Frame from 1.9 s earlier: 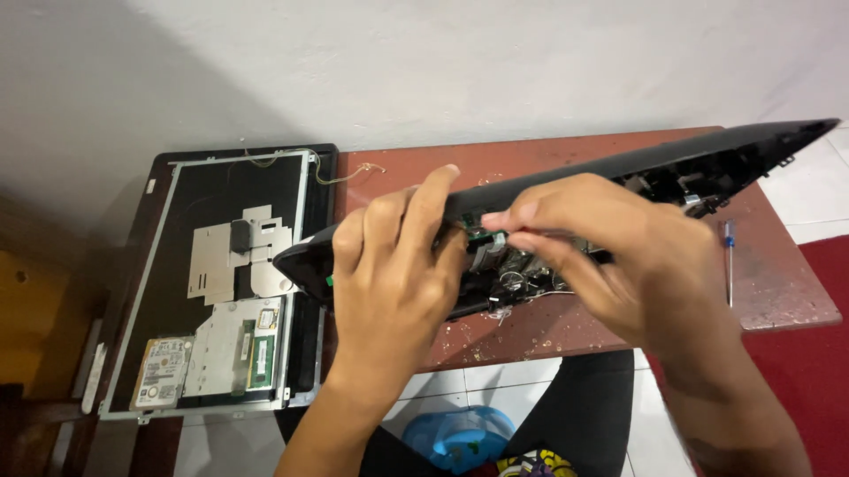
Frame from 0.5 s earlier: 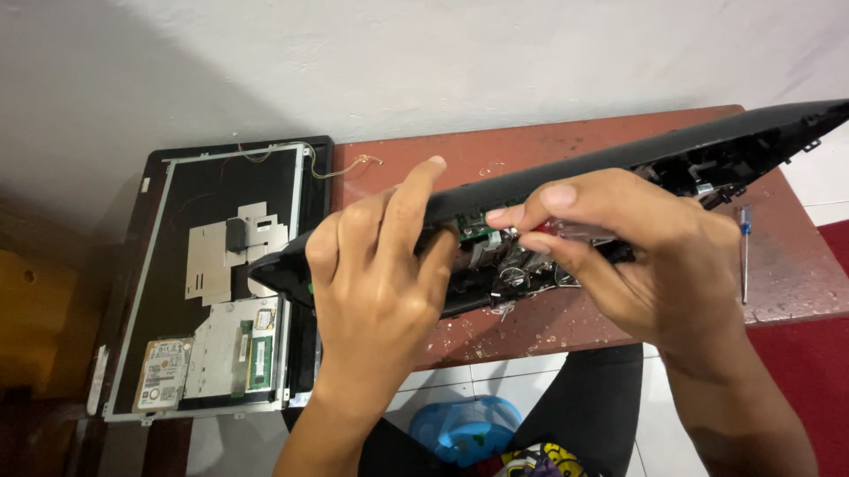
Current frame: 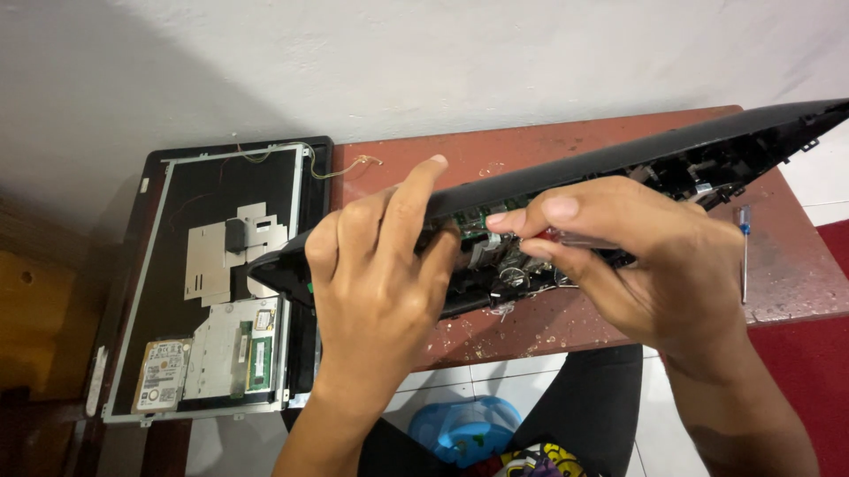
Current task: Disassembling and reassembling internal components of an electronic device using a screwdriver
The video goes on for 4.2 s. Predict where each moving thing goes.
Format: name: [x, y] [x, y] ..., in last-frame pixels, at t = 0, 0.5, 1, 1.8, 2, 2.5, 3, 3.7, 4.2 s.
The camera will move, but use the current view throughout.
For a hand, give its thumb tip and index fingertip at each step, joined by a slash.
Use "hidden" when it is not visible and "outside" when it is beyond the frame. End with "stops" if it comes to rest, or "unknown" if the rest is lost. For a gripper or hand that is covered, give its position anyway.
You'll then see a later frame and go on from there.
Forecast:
black computer casing with motherboard: [544, 219] [545, 219] [543, 223] [550, 219] [549, 220] [545, 224] [542, 228] [508, 238] [514, 240]
screwdriver with red and clear handle: [547, 232] [551, 231] [556, 186] [552, 189] [548, 187] [544, 179] [509, 193] [500, 216] [498, 230]
left hand: [444, 218]/[443, 233] [441, 221]/[451, 244] [453, 215]/[456, 252] [455, 214]/[461, 245] [463, 215]/[462, 243] [449, 209]/[451, 233] [441, 218]/[435, 244] [424, 231]/[432, 255] [426, 229]/[431, 257]
right hand: [528, 239]/[544, 204] [533, 233]/[556, 196] [536, 195]/[581, 113] [534, 199]/[565, 132] [527, 195]/[553, 120] [526, 186]/[556, 109] [511, 197]/[499, 112] [472, 221]/[505, 212] [459, 251]/[502, 221]

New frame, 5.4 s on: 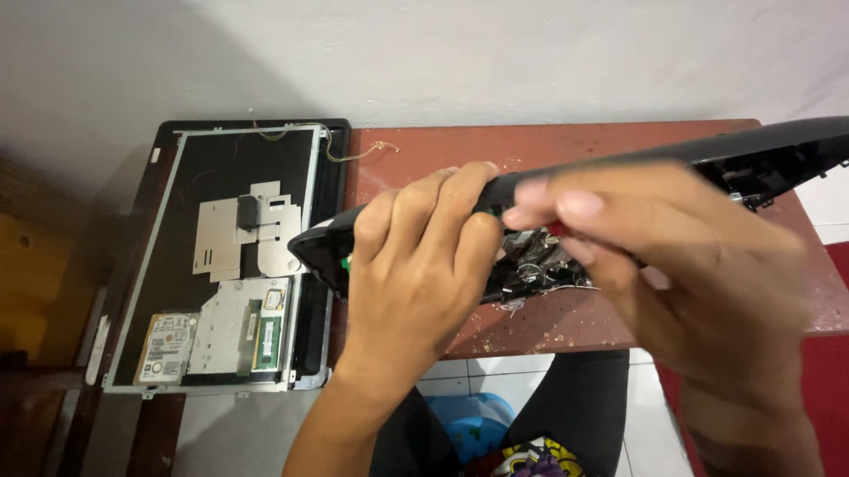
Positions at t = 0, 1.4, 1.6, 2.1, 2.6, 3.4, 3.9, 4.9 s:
black computer casing with motherboard: [557, 223] [565, 228] [565, 227] [569, 228] [574, 225] [563, 227] [562, 234] [553, 238]
screwdriver with red and clear handle: [554, 228] [563, 228] [563, 216] [563, 202] [557, 195] [547, 186] [559, 195] [580, 268]
left hand: [474, 209]/[480, 238] [509, 230]/[472, 224] [503, 228]/[473, 233] [516, 245]/[477, 243] [524, 256]/[477, 244] [522, 260]/[478, 252] [511, 241]/[485, 257] [495, 277]/[489, 297]
right hand: [566, 226]/[564, 205] [560, 219]/[588, 151] [533, 221]/[574, 213] [528, 205]/[571, 190] [512, 196]/[549, 160] [521, 191]/[563, 137] [542, 215]/[610, 142] [623, 267]/[619, 257]

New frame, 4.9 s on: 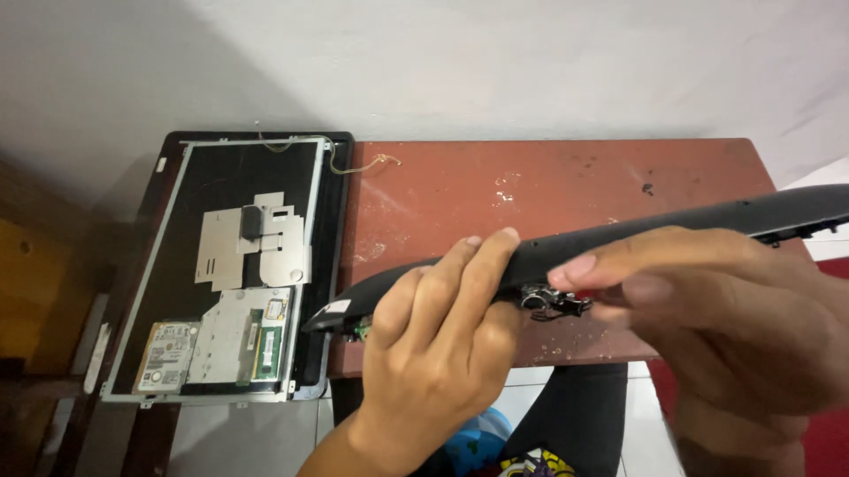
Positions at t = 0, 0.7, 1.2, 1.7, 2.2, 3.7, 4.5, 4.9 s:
black computer casing with motherboard: [564, 265] [567, 275] [568, 271] [558, 232] [516, 197] [491, 263] stops
screwdriver with red and clear handle: [590, 294] [567, 324] [582, 312] [777, 359] [640, 350] [714, 285] [674, 289] [672, 297]
left hand: [508, 302]/[501, 320] [476, 336]/[497, 374] [534, 301]/[500, 352] [488, 197]/[512, 208] [455, 145]/[452, 112] [439, 204]/[424, 172] [511, 295]/[493, 278] [542, 381]/[528, 368]
right hand: [631, 293]/[629, 286] [556, 349]/[573, 324] [564, 336]/[602, 322] outside/[833, 360] [664, 362]/[676, 362] [738, 308]/[748, 317] [684, 304]/[695, 302] [672, 357]/[676, 359]

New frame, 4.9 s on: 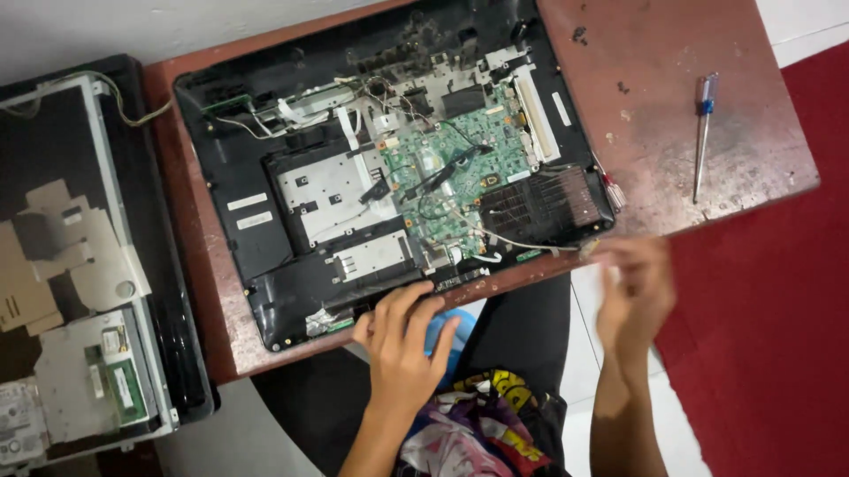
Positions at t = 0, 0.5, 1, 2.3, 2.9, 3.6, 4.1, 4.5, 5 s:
thin grey cable with flat connector: [531, 245] [531, 245] [531, 245] [531, 245] [496, 220] [490, 190] [490, 181] [491, 179] [484, 176]
left hand: [457, 314]/[440, 303] [462, 328]/[434, 313] [463, 323]/[431, 311] [471, 319]/[435, 314] [460, 321]/[435, 321] [460, 317]/[437, 323] [496, 284]/[464, 252] [499, 274]/[464, 245] [498, 274]/[465, 241]
right hand: [601, 254]/[605, 257] [490, 279]/[489, 270] [492, 276]/[489, 271] [489, 277]/[494, 264] [495, 264]/[497, 248] [483, 233]/[481, 234] [484, 234]/[489, 235] [484, 233]/[490, 233] [473, 231]/[481, 227]

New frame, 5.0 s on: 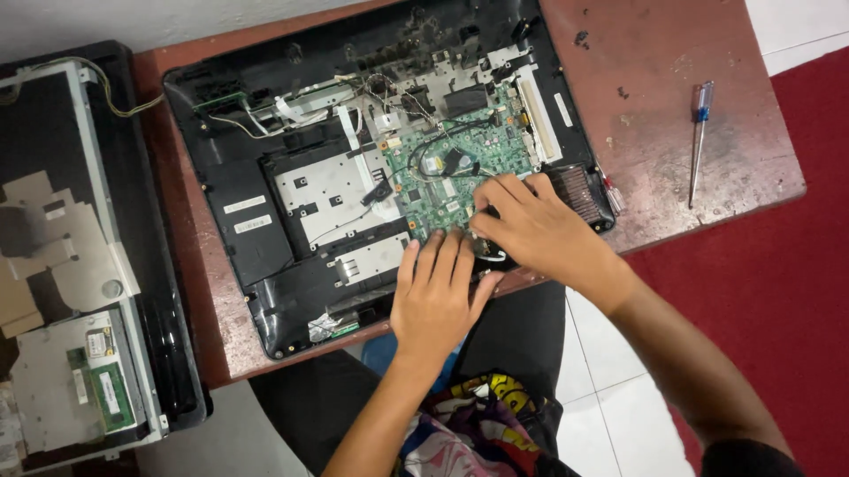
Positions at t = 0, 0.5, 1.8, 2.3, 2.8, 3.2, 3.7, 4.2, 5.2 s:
left hand: [504, 274]/[470, 241] [476, 250]/[468, 243] [474, 249]/[464, 240] [462, 255]/[456, 236] [460, 261]/[468, 248] [460, 261]/[468, 247] [457, 257]/[464, 249] stops
right hand: [478, 231]/[485, 227] [479, 243]/[489, 237] [498, 226]/[503, 226] [481, 225]/[493, 227] [492, 210]/[483, 221] [483, 226]/[487, 227] [478, 229]/[494, 229] [474, 232]/[493, 235] [479, 235]/[485, 236]

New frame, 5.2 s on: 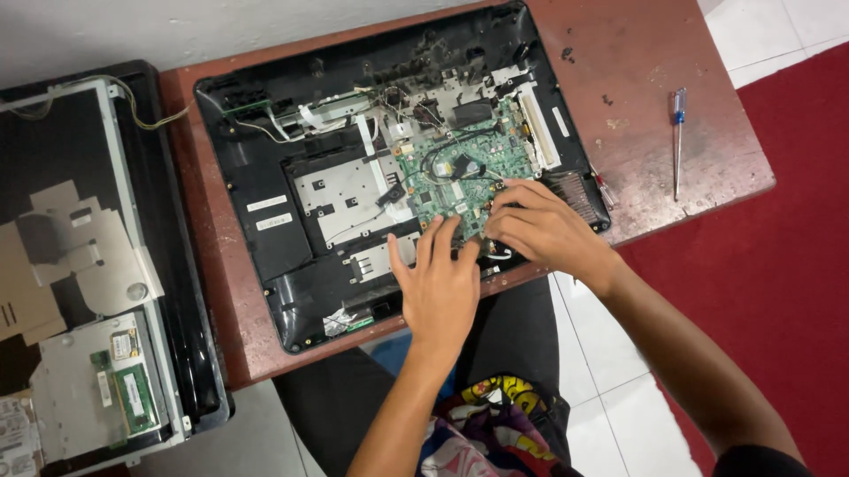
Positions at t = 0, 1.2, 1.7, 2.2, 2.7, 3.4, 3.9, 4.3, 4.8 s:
right hand: [487, 232]/[491, 234] [483, 227]/[489, 226] [484, 232]/[491, 233] [484, 215]/[483, 209] [476, 219]/[477, 216] stops

